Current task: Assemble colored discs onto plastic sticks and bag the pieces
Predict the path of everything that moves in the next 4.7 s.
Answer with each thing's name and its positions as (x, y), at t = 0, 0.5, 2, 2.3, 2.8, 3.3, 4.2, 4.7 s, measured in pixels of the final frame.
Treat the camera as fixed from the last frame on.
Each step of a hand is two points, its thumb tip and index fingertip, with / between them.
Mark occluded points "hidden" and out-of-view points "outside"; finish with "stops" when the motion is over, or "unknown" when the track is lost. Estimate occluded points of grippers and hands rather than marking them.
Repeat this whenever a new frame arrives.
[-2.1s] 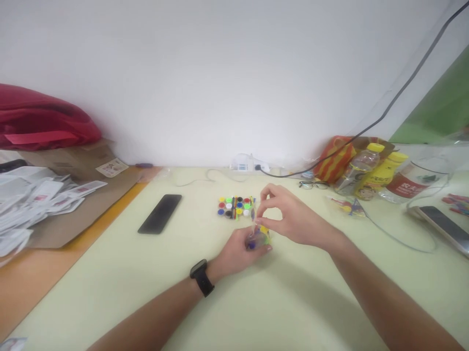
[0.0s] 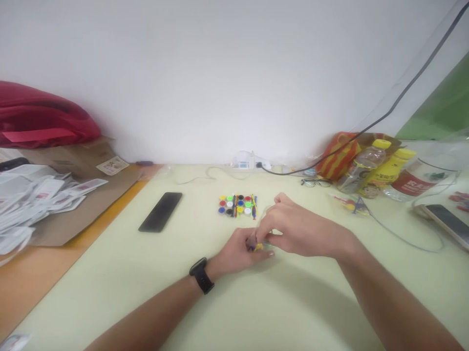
clear plastic bag of colored pieces: (256, 243) (260, 236) (255, 255) (258, 257) (258, 252) (263, 247) (260, 250) (258, 249)
left hand: (273, 253)/(258, 254) (271, 245)/(270, 227) (263, 230)/(258, 230) (264, 231)/(255, 232) (258, 221)/(254, 228) (255, 219)/(250, 228) (252, 220)/(254, 217) (255, 222)/(254, 216)
right hand: (266, 236)/(267, 253) (277, 217)/(272, 196) (264, 230)/(265, 225) (263, 229)/(263, 225) (264, 233)/(265, 227) (275, 228)/(276, 227) (274, 221)/(271, 218) (276, 222)/(269, 223)

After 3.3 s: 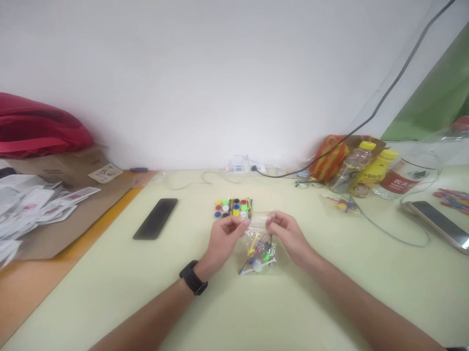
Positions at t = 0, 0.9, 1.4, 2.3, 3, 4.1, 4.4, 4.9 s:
clear plastic bag of colored pieces: (258, 250) (255, 253) (254, 253) (254, 258) (257, 260) (253, 248) (253, 247) (257, 258)
left hand: (250, 222)/(246, 232) (247, 224)/(249, 220) (250, 225)/(249, 219) (249, 224)/(252, 229) (249, 229)/(250, 234) (245, 225)/(244, 224) (243, 223)/(244, 221) (255, 233)/(255, 226)
right hand: (269, 230)/(270, 229) (268, 223)/(266, 220) (271, 224)/(263, 225) (265, 229)/(265, 232) (265, 230)/(265, 230) (266, 224)/(264, 224) (272, 222)/(266, 224) (261, 234)/(260, 238)

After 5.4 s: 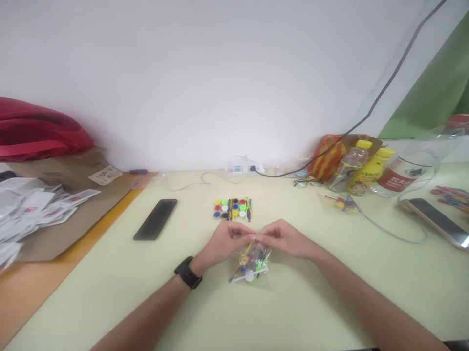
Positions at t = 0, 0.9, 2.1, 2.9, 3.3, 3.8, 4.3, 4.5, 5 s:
clear plastic bag of colored pieces: (251, 262) (267, 257) hidden (354, 225) (358, 228) stops
left hand: (257, 239)/(258, 239) (253, 237)/(248, 244) (256, 237)/(251, 245) (257, 240)/(252, 248) (250, 249)/(246, 255) (241, 247)/(234, 250) (240, 229)/(242, 224) (233, 224)/(236, 205) (233, 217)/(236, 205)
right hand: (257, 239)/(258, 251) (274, 236)/(280, 240) unknown

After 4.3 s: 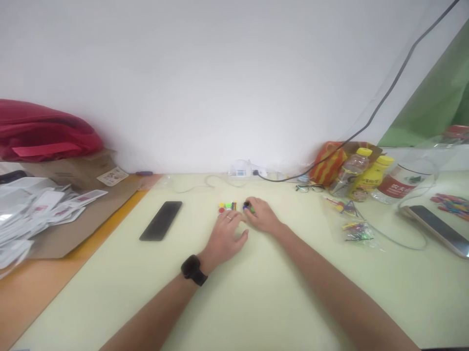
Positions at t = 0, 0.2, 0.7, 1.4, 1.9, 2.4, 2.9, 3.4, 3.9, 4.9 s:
green disc: hidden hidden hidden hidden hidden hidden (264, 244) (260, 245) (260, 241) (261, 234)
white disc: (247, 217) (247, 217) (247, 217) (247, 217) (247, 217) (247, 217) (247, 217) (269, 242) (270, 239) (268, 230)
green plastic stick: hidden hidden hidden (273, 238) (277, 237) (275, 231) (275, 225) (281, 218) (279, 217) (274, 215)
left hand: (244, 231)/(247, 226) (237, 226)/(240, 208) (237, 219)/(240, 208) (265, 250)/(272, 238) (265, 249)/(274, 243) (257, 245)/(272, 242) (265, 249)/(272, 242) (269, 247)/(264, 245) (269, 253)/(272, 247) (266, 239)/(265, 234)
right hand: (245, 210)/(243, 205) (245, 211)/(240, 206) (261, 228)/(256, 228) (274, 232)/(271, 231) (282, 232)/(279, 235) (286, 229)/(283, 229) (284, 226)/(282, 227) (280, 221)/(277, 223) (295, 201)/(294, 204) (284, 218)/(272, 215)

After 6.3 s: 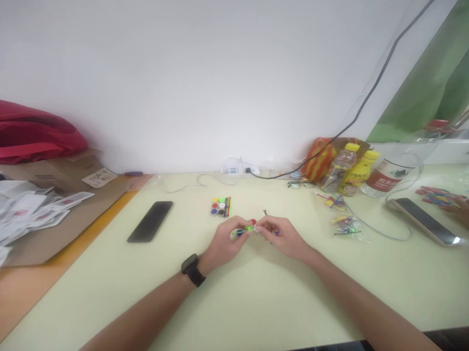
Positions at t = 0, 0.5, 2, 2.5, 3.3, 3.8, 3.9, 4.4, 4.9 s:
green disc: (250, 228) (252, 231) (253, 228) (253, 229) (301, 201) (304, 207) (305, 208) (309, 214) (309, 214)
white disc: (257, 228) (257, 228) (257, 228) (257, 228) (257, 228) (257, 228) (257, 228) (257, 228) (258, 238)
blue disc: (240, 234) (240, 234) (240, 234) (240, 234) (241, 232) (247, 235) (247, 233) (250, 230) (251, 228)
yellow disc: (240, 245) (240, 245) (240, 245) (240, 245) (239, 240) (238, 238) (233, 234) (241, 229) hidden
green plastic stick: (243, 232) (252, 232) (253, 236) (255, 233) (302, 203) (306, 209) (307, 210) (312, 217) (312, 217)
left hand: (251, 232)/(253, 228) (253, 235)/(256, 234) (252, 233)/(249, 229) (253, 235)/(247, 233) (245, 237)/(246, 229) (249, 244)/(251, 231) (248, 239)/(248, 227) (248, 234)/(251, 224) (257, 246)/(261, 240)
right hand: (257, 228)/(256, 233) (259, 224)/(258, 225) (256, 230)/(260, 231) (256, 236)/(252, 230) (298, 204)/(300, 200) (305, 209)/(308, 203) (297, 207)/(299, 201) (270, 225)/(266, 225) (273, 223)/(270, 227)

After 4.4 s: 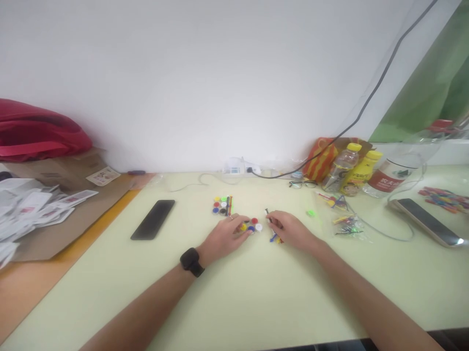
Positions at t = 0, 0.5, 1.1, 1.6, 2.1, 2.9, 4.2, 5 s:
white disc: (259, 227) (260, 236) (251, 236) (252, 237) (251, 236) (251, 227) (254, 225) (256, 229)
white plastic stick: hidden hidden hidden hidden (270, 212) (245, 231) (256, 230) (257, 237)
left hand: (250, 232)/(253, 223) (259, 244)/(263, 238) (252, 239)/(257, 237) (252, 240)/(257, 239) (255, 239)/(256, 238) (255, 230)/(258, 227) (252, 227)/(253, 224) (255, 232)/(255, 229)
right hand: (271, 224)/(267, 224) (274, 222)/(271, 225) (274, 216)/(272, 218) (274, 217)/(268, 207) (273, 215)/(268, 217) (260, 231)/(255, 232) (268, 219)/(268, 235) (257, 230)/(254, 227)

